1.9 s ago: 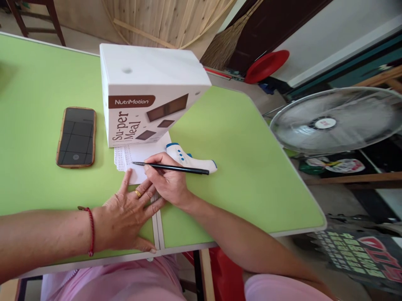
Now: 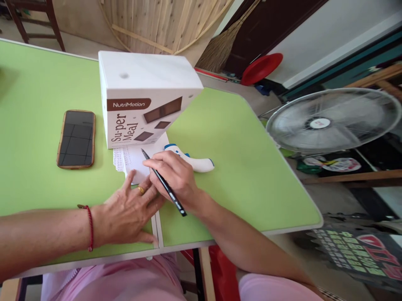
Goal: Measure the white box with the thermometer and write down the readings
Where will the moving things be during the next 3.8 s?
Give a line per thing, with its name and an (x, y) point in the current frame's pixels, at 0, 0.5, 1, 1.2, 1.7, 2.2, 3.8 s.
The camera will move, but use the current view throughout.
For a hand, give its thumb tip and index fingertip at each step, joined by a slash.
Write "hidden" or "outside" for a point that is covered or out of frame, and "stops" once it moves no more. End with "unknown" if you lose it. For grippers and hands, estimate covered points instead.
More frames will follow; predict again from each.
white NutriMotion Super Meal box: (145, 97) (145, 97) (137, 105) (134, 111) (134, 111) (136, 110) (139, 110)
black pen: (165, 183) (160, 176) (145, 187) stops
white and blue infrared thermometer: (190, 161) (190, 161) (190, 161) (190, 161) (176, 158) (186, 161) (160, 168)
left hand: (161, 238)/(158, 200) (119, 121)/(89, 77) (125, 122)/(108, 108) (117, 118)/(108, 113) (115, 118)/(108, 113) (112, 114)/(110, 114) (118, 119)/(112, 112)
right hand: (155, 168)/(142, 166) (157, 163)/(145, 160) (139, 190)/(122, 190) (142, 192)/(125, 191) (189, 169)/(177, 154) (169, 172)/(175, 170) (147, 182)/(157, 182)

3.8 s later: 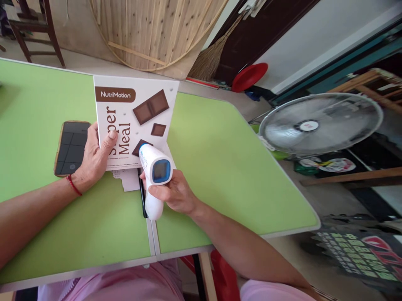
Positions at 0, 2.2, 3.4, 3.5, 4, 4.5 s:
white NutriMotion Super Meal box: (134, 122) (140, 116) stops
black pen: (143, 194) hidden (163, 175) stops
white and blue infrared thermometer: (155, 176) (183, 167) stops

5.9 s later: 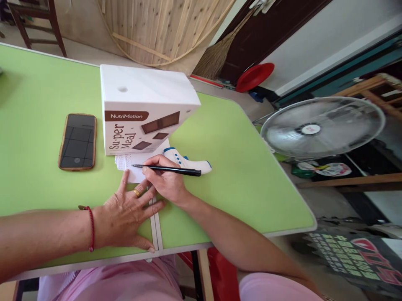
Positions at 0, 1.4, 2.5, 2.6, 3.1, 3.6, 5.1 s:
black pen: (167, 169) (166, 169) (165, 169) (167, 171) (159, 183) (163, 186) (163, 186)
left hand: (156, 250)/(166, 204) (157, 250)/(166, 202) (157, 250)/(166, 203) (157, 250)/(166, 203) (155, 247)/(159, 204) (151, 220)/(152, 193) (138, 218)/(146, 188)
right hand: (142, 167)/(144, 168) (141, 168)/(143, 168) (141, 168)/(142, 168) (142, 168)/(142, 169) (159, 172)/(146, 168) (163, 171)/(151, 170) (150, 171)/(141, 170)

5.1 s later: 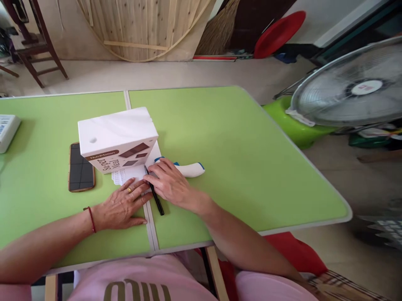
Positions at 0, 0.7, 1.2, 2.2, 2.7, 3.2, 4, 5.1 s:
white NutriMotion Super Meal box: (119, 140) (119, 140) (119, 140) (119, 140) (120, 139) (123, 141) (128, 144) (128, 143)
white and blue infrared thermometer: (185, 170) (185, 170) (185, 170) (185, 170) (171, 169) (169, 169) (157, 180) (151, 180)
left hand: (147, 222)/(152, 195) (143, 212)/(149, 195) (129, 216)/(136, 195) (111, 180)/(88, 155) (119, 174)/(103, 150) unknown
right hand: (152, 179)/(145, 179) (153, 178)/(144, 177) (154, 177)/(144, 177) (157, 184)/(147, 187) (177, 181)/(169, 163) (175, 179)/(172, 167) (152, 198)/(156, 193) (147, 192)/(149, 190)

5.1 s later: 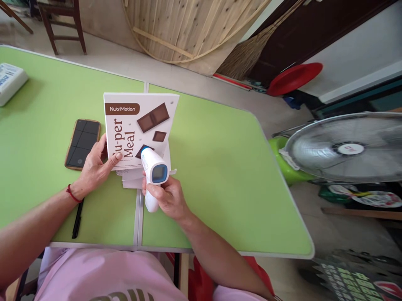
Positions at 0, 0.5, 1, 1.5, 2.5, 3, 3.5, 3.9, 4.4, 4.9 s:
white NutriMotion Super Meal box: (139, 130) (139, 130) (140, 131) (147, 126) (143, 123) stops
black pen: (79, 214) (79, 214) (79, 214) (79, 214) (79, 214) (79, 214) (123, 223) (157, 181) (151, 186) (147, 188)
white and blue infrared thermometer: (153, 174) (153, 175) (157, 177) (161, 174) (176, 175) stops
left hand: (125, 152)/(120, 140) (124, 153)/(120, 141) (124, 154)/(119, 139) (120, 159)/(107, 122) (119, 156)/(106, 121) (96, 135)/(84, 114) (92, 149)/(96, 145) (113, 185)/(118, 179) (111, 191)/(118, 183) (112, 191)/(117, 184)
right hand: (144, 185)/(145, 184) (145, 186)/(149, 188) (150, 187)/(151, 193) (165, 189)/(157, 169) (132, 183)/(128, 185) (92, 209)/(88, 207) (110, 207)/(107, 212) (133, 174)/(135, 173) (127, 180)/(132, 183) (125, 181)/(130, 185)

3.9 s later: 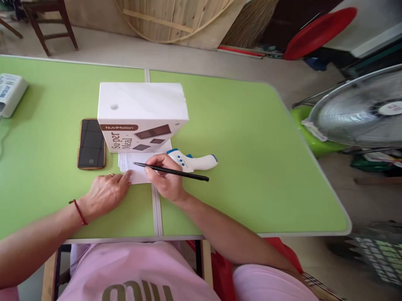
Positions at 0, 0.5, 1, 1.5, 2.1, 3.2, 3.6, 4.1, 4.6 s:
black pen: (171, 171) (165, 177) (162, 180) (161, 180) (162, 180) stops
right hand: (145, 167)/(146, 166) (139, 174)/(144, 176) (138, 175)/(142, 179) (138, 175)/(143, 179) stops

